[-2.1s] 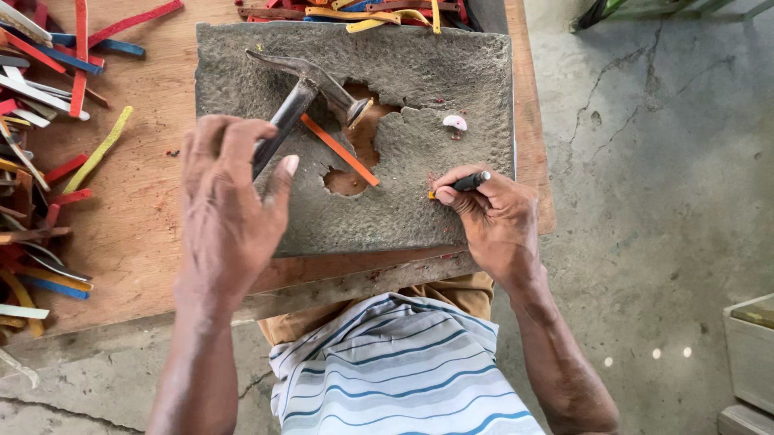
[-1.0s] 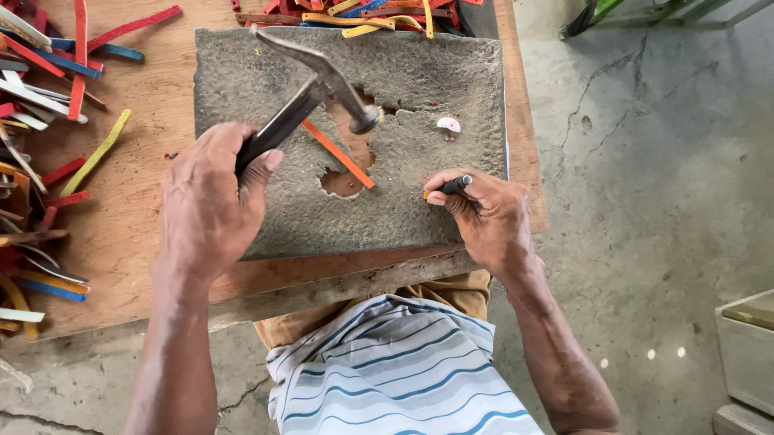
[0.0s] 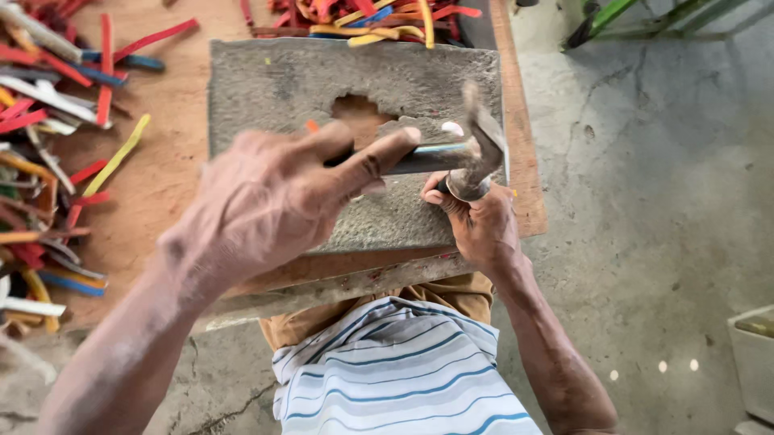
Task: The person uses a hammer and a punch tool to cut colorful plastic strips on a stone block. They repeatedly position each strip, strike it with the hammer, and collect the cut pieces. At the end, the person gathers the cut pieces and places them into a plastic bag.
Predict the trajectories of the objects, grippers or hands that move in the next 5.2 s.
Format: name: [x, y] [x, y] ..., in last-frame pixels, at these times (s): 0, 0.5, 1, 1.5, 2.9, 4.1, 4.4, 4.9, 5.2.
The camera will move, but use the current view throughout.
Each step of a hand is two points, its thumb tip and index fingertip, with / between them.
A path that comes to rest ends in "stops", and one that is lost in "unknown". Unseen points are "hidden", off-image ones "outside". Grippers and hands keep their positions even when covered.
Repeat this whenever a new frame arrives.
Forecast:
metal hammer: [397, 161] [393, 140] [314, 137] stops
black punch tool: [445, 185] [453, 190] [469, 179] [517, 198] [527, 188] [471, 183] [465, 181] [457, 180] [450, 184]
short yellow strip: hidden hidden [431, 201] [460, 167] hidden hidden hidden hidden hidden
orange strip: [312, 126] [312, 126] [312, 126] [312, 126] [432, 192] [429, 194] [424, 193] [420, 195] [417, 192]
left hand: [354, 163]/[400, 127] [353, 165]/[388, 103] [353, 152]/[355, 137] [419, 160]/[434, 161] [411, 177]/[419, 172] [421, 207]/[418, 189] [406, 204]/[410, 187] [406, 204]/[407, 185] [377, 177]/[383, 165]
right hand: [426, 192]/[429, 191] [427, 196]/[425, 192] [453, 182]/[449, 181] [497, 197]/[499, 188] [513, 189]/[508, 180] [446, 194]/[446, 183] [437, 189]/[442, 184] [433, 186]/[445, 174] [427, 191]/[432, 181]

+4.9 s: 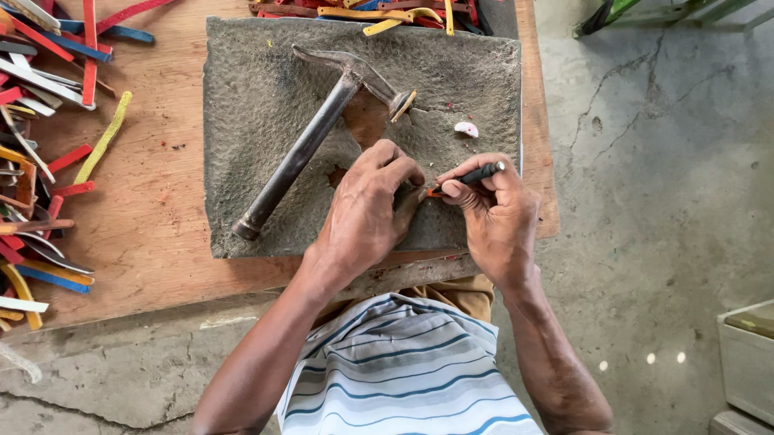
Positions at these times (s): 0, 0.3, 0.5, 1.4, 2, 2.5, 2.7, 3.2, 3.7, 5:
metal hammer: [319, 127] [319, 127] [319, 127] [314, 116] [377, 134] [380, 106] [224, 1] [302, 72] [278, 106] [279, 116]
black punch tool: [472, 176] [465, 181] [466, 183] [452, 174] [450, 178] [453, 171] [454, 169] [455, 166] [472, 167] [563, 165]
orange strip: [434, 193] [432, 192] [433, 192] [517, 185] [518, 186] [520, 181] [519, 181] [516, 180] [434, 190] [460, 188]
left hand: [416, 199]/[417, 179] [386, 170]/[393, 157] [321, 148]/[305, 120] [305, 153]/[286, 135] [335, 143]/[384, 97] [337, 136]/[380, 90] [251, 81]/outside [291, 101]/[292, 47] [302, 127]/[301, 89] [424, 189]/[436, 168]
right hand: [445, 181]/[459, 169] [439, 187]/[445, 177] [439, 189]/[442, 180] [429, 185]/[434, 173] [428, 185]/[432, 177] [427, 182]/[433, 174] [431, 183]/[436, 176] [432, 179]/[437, 171] [443, 174]/[449, 169] [538, 167]/[538, 154]

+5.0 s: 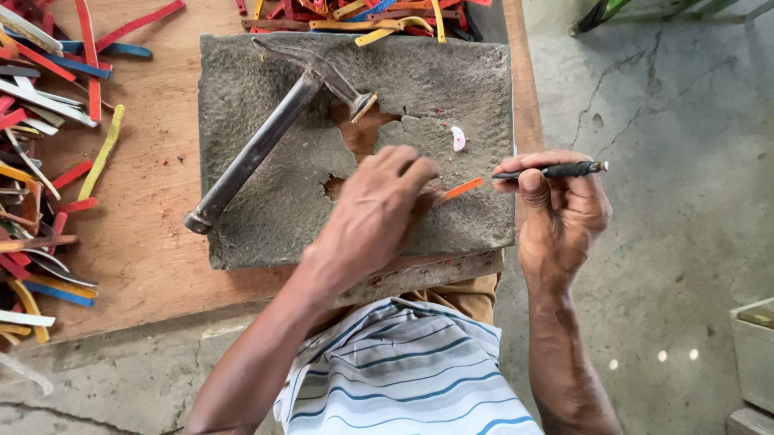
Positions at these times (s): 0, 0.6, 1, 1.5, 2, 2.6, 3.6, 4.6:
metal hammer: [273, 128] [273, 128] [273, 128] [273, 128] [274, 123] [284, 112] [390, 176] [322, 109]
black punch tool: [551, 170] [483, 189] [470, 183] [464, 183] [459, 182] [445, 186] [443, 184] [461, 185]
orange strip: [452, 193] [438, 198] [433, 197] [429, 198] [466, 191] [489, 178] [496, 182] [503, 185]
left hand: [418, 195]/[429, 174] [414, 209]/[427, 193] [416, 207]/[424, 191] [344, 166]/[344, 144] [280, 155]/[257, 126] [288, 140]/[273, 133] [357, 175]/[387, 140] [319, 118]/[305, 119]
right hand: [527, 173]/[527, 160] [455, 198]/[462, 189] [442, 195]/[446, 185] [436, 191]/[440, 185] [430, 187]/[436, 183] [424, 194]/[427, 184] [424, 195]/[427, 189] [434, 192]/[437, 187]

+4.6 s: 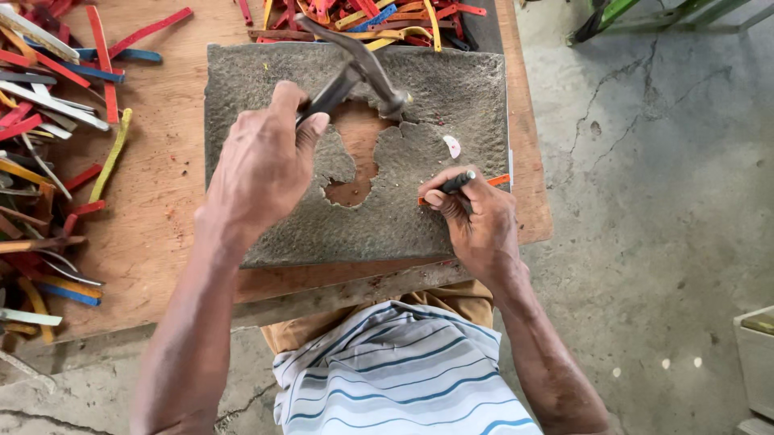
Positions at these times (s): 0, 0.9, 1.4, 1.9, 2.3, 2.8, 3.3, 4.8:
metal hammer: [317, 111] [309, 116] [309, 116] [290, 75] [367, 73] [309, 127] [283, 141] [297, 121]
black punch tool: [453, 184] [474, 176] [462, 184] [442, 178] [441, 183] [447, 183] [468, 175] [461, 133]
orange strip: [493, 182] [431, 201] [465, 192] [492, 179] [491, 178] [491, 177] [465, 193] [360, 41]
left hand: [315, 121]/[302, 123] [413, 218]/[418, 191] [341, 151]/[325, 125] [286, 112]/[279, 78] [323, 108]/[355, 22] [299, 159]/[304, 111] [369, 176]/[373, 174] [304, 134]/[288, 117]
right hand: [428, 190]/[430, 186] [448, 176]/[453, 175] [431, 192]/[438, 185] [423, 190]/[420, 188] [423, 190]/[422, 192] [430, 188]/[428, 187] [436, 179]/[435, 175] [445, 150]/[481, 121]

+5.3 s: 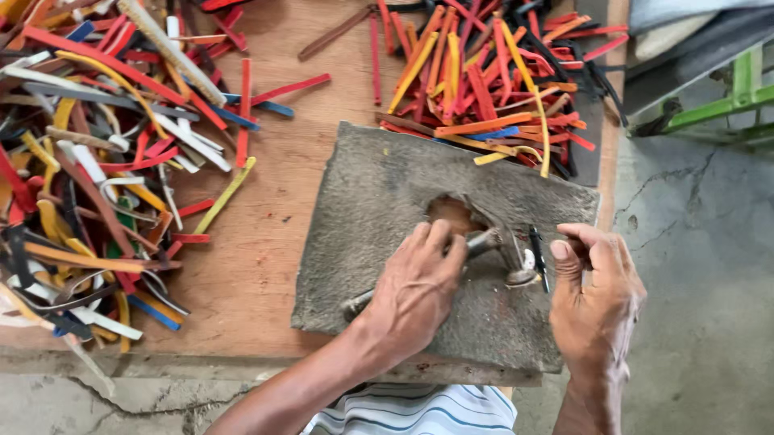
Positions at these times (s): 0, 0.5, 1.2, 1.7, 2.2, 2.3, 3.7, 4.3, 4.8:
metal hammer: [460, 254] [486, 272] stops
bunch of multicolored strips: [109, 169] [109, 169] [116, 198] [153, 205] [156, 127] [147, 117] [37, 135] [111, 89] [140, 120]
left hand: [445, 266]/[454, 245] [273, 272]/[259, 233] [30, 313]/outside [3, 354]/outside [65, 329]/outside [60, 330]/outside [20, 378]/outside [45, 271]/outside [115, 230]/[20, 167]
right hand: [552, 240]/[568, 227] [306, 266]/[296, 205] [123, 324]/[11, 292] [162, 260]/[97, 161] [40, 230]/[1, 170] [42, 230]/[11, 171] [12, 299]/outside [123, 228]/[102, 217] [153, 141]/[93, 32]

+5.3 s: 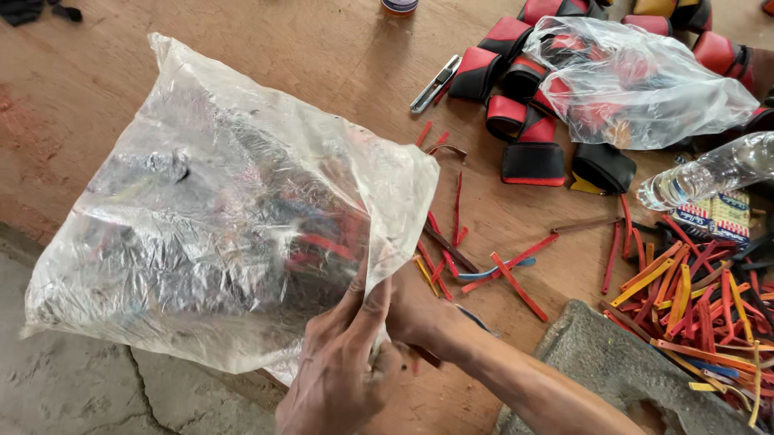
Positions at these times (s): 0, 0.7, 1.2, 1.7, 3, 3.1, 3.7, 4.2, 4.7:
large clear plastic bag: [236, 211] [222, 213] [243, 196] [229, 204] [240, 185] [238, 192] [218, 224] [225, 230] [235, 240]
bunch of multicolored strips: [351, 242] [364, 239] [400, 231] [463, 244] [371, 240] [371, 240] [387, 271] [240, 246] [361, 278]
blue strip: hidden hidden hidden [476, 321] [476, 321] [476, 321] [476, 321] [476, 321] [480, 342]
left hand: [383, 340]/[378, 249] [349, 286]/[308, 230] [332, 288]/[273, 221] [347, 298]/[311, 221] [326, 292]/[259, 229] [328, 297]/[264, 235] [346, 332]/[306, 258] [349, 349]/[314, 270] [340, 349]/[295, 279]
right hand: [349, 280]/[342, 246] [416, 281]/[418, 216] [394, 273]/[424, 197] [459, 254]/[451, 232] [432, 201]/[411, 173] [435, 240]/[430, 192] [420, 273]/[408, 262] [305, 281]/[294, 246] [463, 341]/[445, 286]

